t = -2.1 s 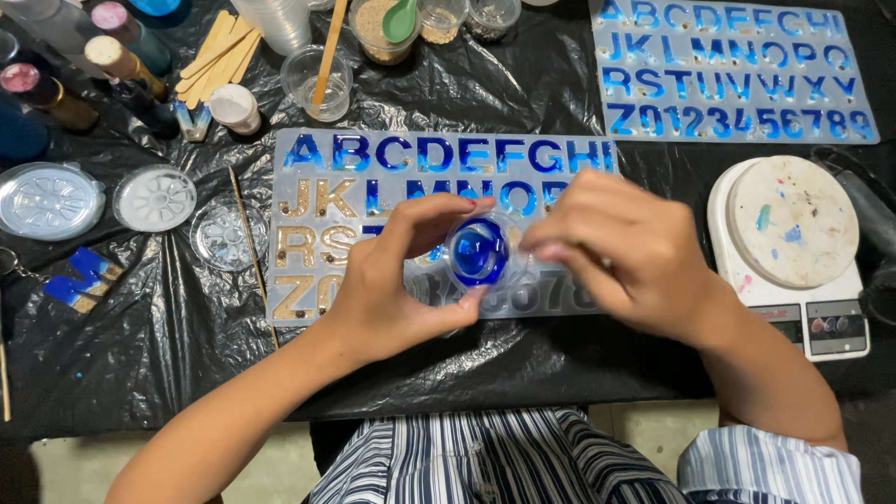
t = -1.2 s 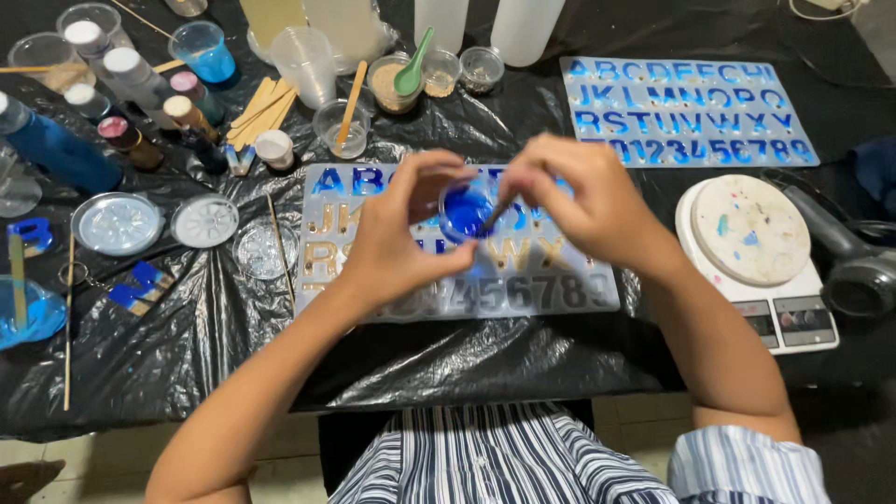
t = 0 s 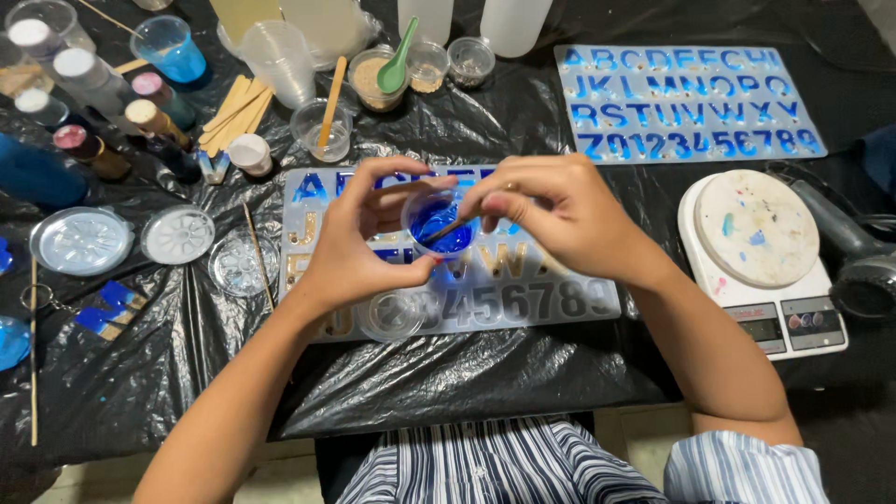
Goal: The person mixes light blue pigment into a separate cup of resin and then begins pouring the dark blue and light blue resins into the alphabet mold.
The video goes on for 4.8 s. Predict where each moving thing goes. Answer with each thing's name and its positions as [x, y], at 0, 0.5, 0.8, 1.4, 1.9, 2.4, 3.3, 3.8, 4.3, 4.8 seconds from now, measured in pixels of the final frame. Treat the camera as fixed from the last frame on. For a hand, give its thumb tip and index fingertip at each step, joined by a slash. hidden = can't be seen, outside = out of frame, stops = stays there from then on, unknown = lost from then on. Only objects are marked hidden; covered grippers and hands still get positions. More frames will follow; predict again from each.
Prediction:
small cup of dark blue resin: [440, 224] [450, 228] [454, 217] [452, 216] [444, 216] [444, 212] [455, 228] [461, 242] [462, 243] [477, 249]
wooden stir stick stained dark blue: [469, 214] [492, 201] [504, 231] [493, 231] [491, 199] [510, 183] [503, 230] [486, 230] [495, 214] [508, 219]
left hand: [447, 262]/[432, 172] [455, 267]/[437, 183] [458, 266]/[418, 159] [458, 261]/[432, 176] [459, 255]/[442, 181] [453, 253]/[417, 160] [458, 263]/[432, 173] [464, 279]/[448, 188] [461, 272]/[444, 179] [468, 283]/[458, 190]
right hand: [481, 186]/[468, 210] [503, 175]/[491, 201] [518, 217]/[491, 225] [506, 212]/[483, 218] [514, 186]/[495, 195] [548, 147]/[524, 160] [524, 208]/[501, 220] [502, 221]/[481, 226] [539, 191]/[511, 121] [555, 148]/[505, 171]

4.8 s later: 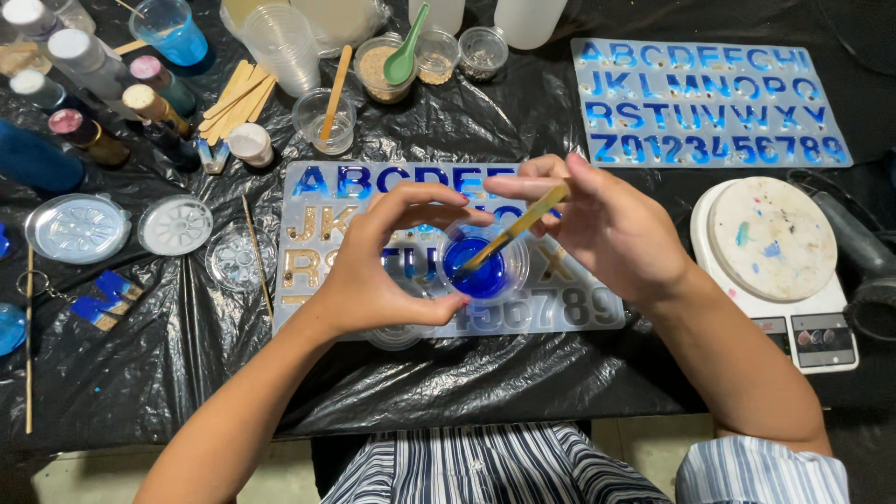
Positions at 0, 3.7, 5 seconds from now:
small cup of dark blue resin: [482, 263] [441, 132] [441, 132]
wooden stir stick stained dark blue: [515, 228] [435, 100] [435, 100]
light blue pigment bottle: [35, 160] outside [169, 353]
left hand: [471, 297]/[465, 202] [34, 125]/outside [223, 370]/[160, 317]
right hand: [568, 161]/[515, 182] [747, 399]/[735, 383] [233, 77]/[237, 88]

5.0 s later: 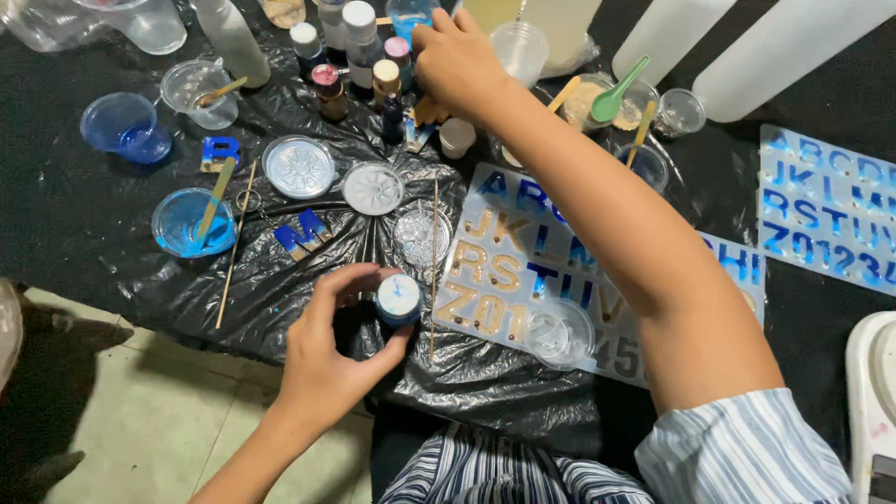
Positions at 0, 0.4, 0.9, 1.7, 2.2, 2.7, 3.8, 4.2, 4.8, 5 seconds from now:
light blue pigment bottle: [398, 307] [397, 296] [506, 368] [482, 393] [507, 418] [510, 402] [505, 399] [348, 269] [374, 249] [374, 251]
white bottle cap with blue inside: [399, 294] [385, 292] [571, 360] [545, 406] [628, 457] [655, 399] [636, 410] stops
clean wooden craft stick: hidden [454, 53] [585, 331] [563, 407] [674, 486] [723, 402] [712, 430] [712, 415] [720, 425] [744, 435]
left hand: [402, 333]/[375, 269] [410, 319]/[363, 266] [532, 386]/[489, 335] [510, 418]/[461, 367] [509, 443]/[481, 365] [513, 425]/[485, 356] [513, 426]/[474, 379] [379, 281]/[297, 269] [401, 276]/[340, 227] [424, 291]/[349, 262]
right hand: [438, 70]/[437, 80] [471, 26]/[455, 45] [567, 384]/[585, 338] [538, 430]/[549, 385] [631, 477]/[615, 442] [661, 417]/[647, 382] [767, 444]/[741, 427] [786, 438]/[787, 430] [785, 443]/[785, 433] [819, 454]/[814, 442]

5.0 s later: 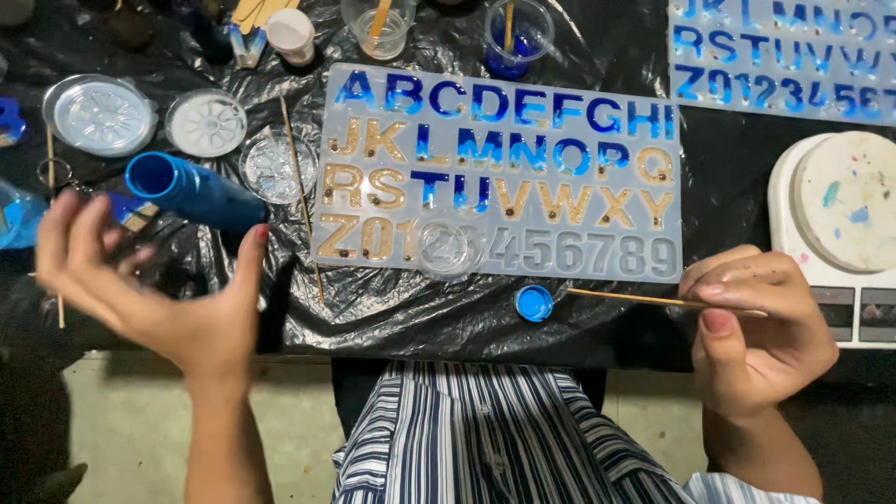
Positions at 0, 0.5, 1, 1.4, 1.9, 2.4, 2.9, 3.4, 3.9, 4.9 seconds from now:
white bottle cap with blue inside: [533, 302] [538, 301] [526, 371] [198, 403] [12, 285] [61, 248] [72, 251] [86, 260] [201, 306] [434, 301]
clean wooden craft stick: [661, 301] [723, 312] [409, 60] [335, 50] [255, 39] [186, 30] stops
wooden stir stick stained light blue: outside outside outside outside [9, 177] [10, 182] outside outside outside [514, 301]
left hand: [257, 225]/[123, 210] [530, 324]/[540, 267] [518, 393]/[527, 319] [240, 413]/[144, 362] [54, 288]/outside [88, 263]/outside [96, 267]/outside [98, 285]/[0, 232] [235, 330]/[128, 302] [414, 317]/[382, 278]
right hand: [717, 304]/[715, 292] [832, 334]/[833, 333] [412, 27]/[425, 2] outside [12, 116]/[11, 115] [32, 107]/[42, 122] outside outside outside [614, 310]/[594, 299]

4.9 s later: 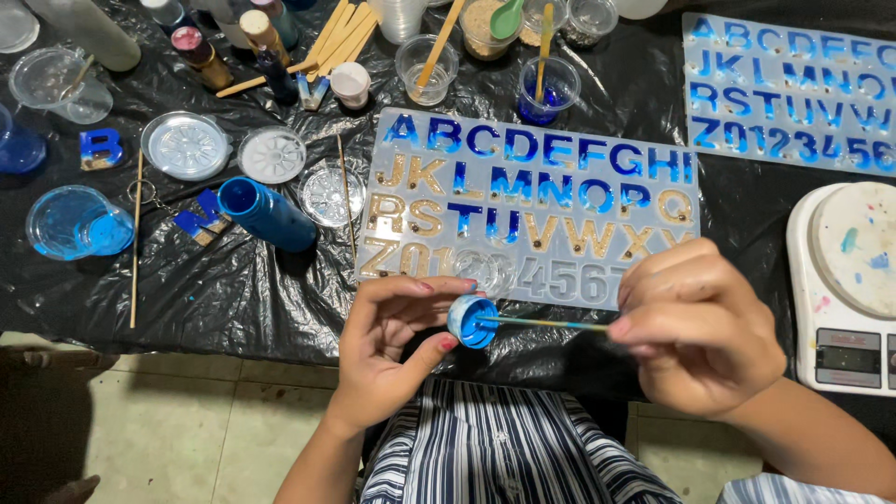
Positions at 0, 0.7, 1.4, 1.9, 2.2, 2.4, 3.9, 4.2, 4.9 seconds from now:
white bottle cap with blue inside: [472, 321] [468, 320] [466, 312] [463, 308] [470, 315] [481, 307] [378, 307] [244, 292] [221, 194]
wooden stir stick stained light blue: [546, 323] [529, 321] [559, 266] [569, 288] [548, 271] [548, 270] [508, 287] [482, 276] [504, 285]
left hand: [451, 336]/[425, 298] [447, 337]/[417, 306] [456, 339]/[412, 301] [456, 338]/[410, 300] [461, 342]/[413, 307] [473, 339]/[426, 305] [374, 335]/[326, 314] [250, 313]/[195, 318] [228, 203]/[239, 176]
right hand: [639, 333]/[621, 323] [608, 333]/[590, 322] [618, 243]/[602, 240] [632, 282]/[616, 271] [616, 232]/[598, 241] [610, 217]/[594, 240] [523, 289]/[521, 257] [522, 282]/[497, 272] [542, 313]/[541, 300]

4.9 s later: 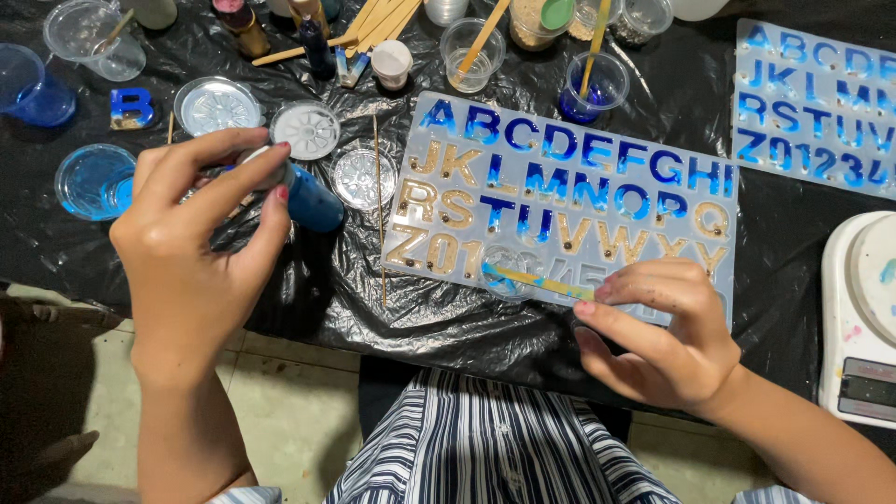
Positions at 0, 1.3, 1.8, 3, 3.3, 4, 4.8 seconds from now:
light blue pigment bottle: [304, 196] [301, 202] [310, 207] [276, 161] outside [228, 4] [228, 4]
white bottle cap with blue inside: [266, 168] [281, 182] [291, 187] [234, 119] hidden hidden hidden
wooden stir stick stained light blue: [539, 283] [539, 283] [539, 283] [539, 283] [539, 283] [539, 283] [667, 237]
small clear mixing cup of resin: [511, 274] [511, 274] [511, 274] [511, 274] [511, 274] [511, 274] [611, 236]
left hand: [272, 177]/[286, 151] [328, 231]/[220, 175] [332, 221]/[239, 171] [298, 178]/[179, 124] [180, 2]/outside [381, 147]/[326, 35] [605, 266]/[641, 189]
right hand: [581, 319]/[585, 306] [280, 212]/[260, 168] [307, 175]/[300, 193] [246, 102]/[308, 26] [472, 205]/[480, 71] [609, 323]/[604, 229] [701, 236]/[663, 234]

